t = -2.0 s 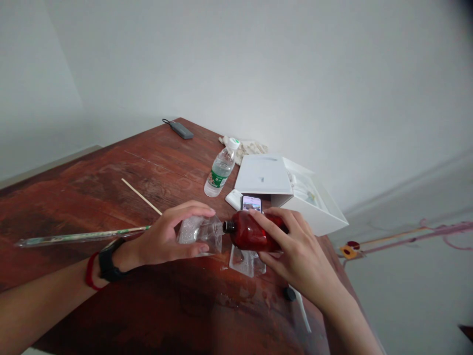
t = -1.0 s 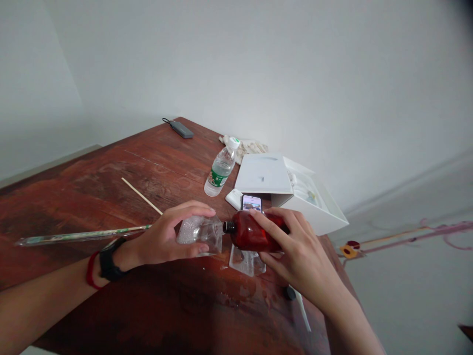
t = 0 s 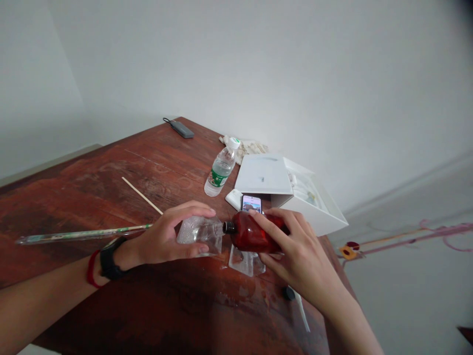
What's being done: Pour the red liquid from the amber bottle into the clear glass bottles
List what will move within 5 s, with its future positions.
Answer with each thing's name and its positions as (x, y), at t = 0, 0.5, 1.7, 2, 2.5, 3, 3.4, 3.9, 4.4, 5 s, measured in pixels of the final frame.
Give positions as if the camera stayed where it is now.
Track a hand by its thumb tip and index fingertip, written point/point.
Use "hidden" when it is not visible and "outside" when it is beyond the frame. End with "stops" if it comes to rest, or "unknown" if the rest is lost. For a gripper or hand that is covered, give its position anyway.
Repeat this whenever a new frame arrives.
amber bottle: (255, 231) (256, 231) (256, 233) (256, 233) (257, 235) (261, 248) (256, 258) (234, 268) (214, 277) (214, 275)
clear square glass bottle: (200, 235) (200, 235) (201, 236) (201, 236) (201, 235) (200, 241) (201, 250) (204, 229) (209, 226) (212, 230)
left hand: (208, 249)/(216, 218) (208, 248)/(217, 218) (208, 251)/(217, 220) (209, 250)/(216, 220) (208, 250)/(217, 220) (208, 258)/(218, 224) (208, 262)/(219, 226) (207, 232)/(207, 210) (205, 231)/(201, 210) (205, 241)/(206, 214)
right hand: (266, 242)/(250, 212) (266, 243)/(250, 213) (268, 245)/(250, 214) (268, 245)/(250, 213) (268, 249)/(252, 215) (266, 261)/(258, 221) (252, 281)/(261, 229) (211, 295)/(244, 246) (188, 313)/(223, 248) (190, 316)/(219, 250)

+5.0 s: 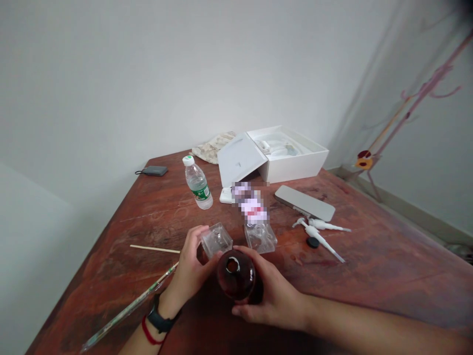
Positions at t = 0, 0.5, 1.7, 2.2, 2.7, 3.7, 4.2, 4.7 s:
left hand: (219, 252)/(207, 230) (218, 251)/(209, 227) (223, 256)/(210, 226) (196, 237)/(198, 225) unknown

